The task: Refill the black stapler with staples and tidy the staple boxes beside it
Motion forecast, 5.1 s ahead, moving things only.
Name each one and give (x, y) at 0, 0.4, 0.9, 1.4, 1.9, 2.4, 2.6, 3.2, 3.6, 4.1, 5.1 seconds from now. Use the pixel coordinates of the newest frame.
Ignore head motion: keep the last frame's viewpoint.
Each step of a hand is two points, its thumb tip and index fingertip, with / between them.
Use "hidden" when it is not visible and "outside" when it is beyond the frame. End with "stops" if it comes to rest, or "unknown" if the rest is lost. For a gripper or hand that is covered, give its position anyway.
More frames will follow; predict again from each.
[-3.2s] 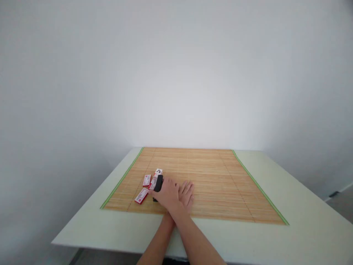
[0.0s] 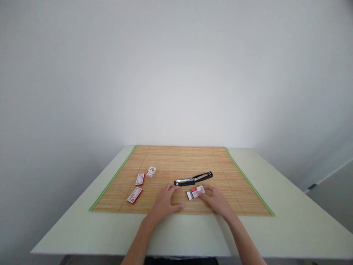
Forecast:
black stapler: (194, 180) (194, 180) (194, 180) (194, 180) (194, 180) (194, 180) (194, 180) (194, 180) (194, 180) (194, 180) (199, 189)
red and white sliding staple box: (179, 192) (193, 197) (193, 198) (184, 199) (184, 199) (191, 198) (192, 198) (195, 199) (192, 200) stops
strip of staples: hidden hidden hidden hidden hidden (193, 193) (198, 194) (196, 197) (196, 197) (193, 196) (186, 190)
left hand: (186, 207)/(184, 189) (188, 202)/(187, 194) (183, 204)/(182, 196) (184, 205)/(183, 196) (184, 205)/(183, 196) (184, 205)/(183, 195) (184, 205)/(183, 196) (184, 205)/(183, 197) (189, 206)/(187, 196) (182, 189)/(180, 182) (186, 196)/(183, 190)

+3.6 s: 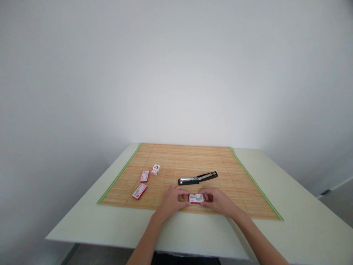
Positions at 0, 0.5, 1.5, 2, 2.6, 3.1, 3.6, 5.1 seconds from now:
black stapler: (198, 179) (198, 179) (203, 189) (203, 189) (190, 186) (198, 183) (203, 185) (196, 190)
red and white sliding staple box: (196, 199) (195, 199) (195, 199) (195, 199) (195, 199) (195, 199) (195, 199) (188, 197)
strip of staples: (197, 197) (196, 195) (190, 189) (190, 188) hidden hidden hidden hidden
left hand: (192, 205)/(191, 195) (186, 187)/(184, 180) (189, 194)/(187, 188) (189, 194)/(187, 188) (189, 194)/(186, 189) (185, 191)/(185, 182) (196, 206)/(197, 191) (142, 199)/(142, 184)
right hand: (203, 204)/(201, 199) (196, 197)/(195, 196) (195, 191)/(196, 192) (222, 185)/(224, 178) (188, 187)/(190, 184) (200, 186)/(197, 180) (205, 186)/(205, 182) (202, 187)/(200, 183)

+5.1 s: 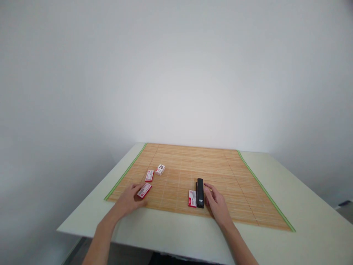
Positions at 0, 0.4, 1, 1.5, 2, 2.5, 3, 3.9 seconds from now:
red and white staple box: (149, 176) (149, 176) (149, 176) (156, 171) (192, 197) (194, 196) (194, 199) (194, 199)
red and white staple box: (145, 190) (151, 193) (157, 194) (157, 194) (157, 194) (157, 194) (158, 194) (193, 194)
left hand: (146, 198)/(146, 183) (155, 195)/(146, 195) (156, 194)/(155, 181) (159, 177)/(159, 166) (193, 210)/(196, 190) (197, 212)/(197, 186) (156, 202)/(157, 184) (197, 208)/(196, 187)
right hand: (207, 189)/(204, 185) (206, 190)/(202, 190) (206, 190)/(202, 190) (205, 191)/(201, 190) (203, 192)/(202, 190) (204, 192)/(201, 189) (205, 190)/(202, 188) (202, 192)/(201, 192)

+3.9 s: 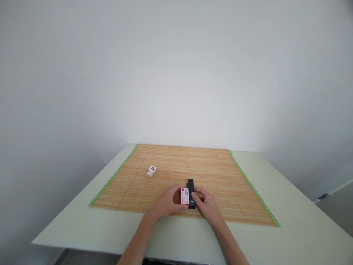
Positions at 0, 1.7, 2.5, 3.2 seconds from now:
black stapler: (191, 194) (192, 193) (192, 193) (220, 191)
red and white staple box: (185, 196) (186, 196) (184, 196) (214, 193)
small white staple box: (151, 171) (185, 182) (184, 183) (209, 182)
left hand: (188, 210)/(187, 188) (181, 182)/(181, 178) (180, 182)/(187, 183) (220, 196)/(216, 182)
right hand: (194, 193)/(192, 193) (189, 211)/(193, 192) (189, 210)/(192, 192) (220, 206)/(218, 192)

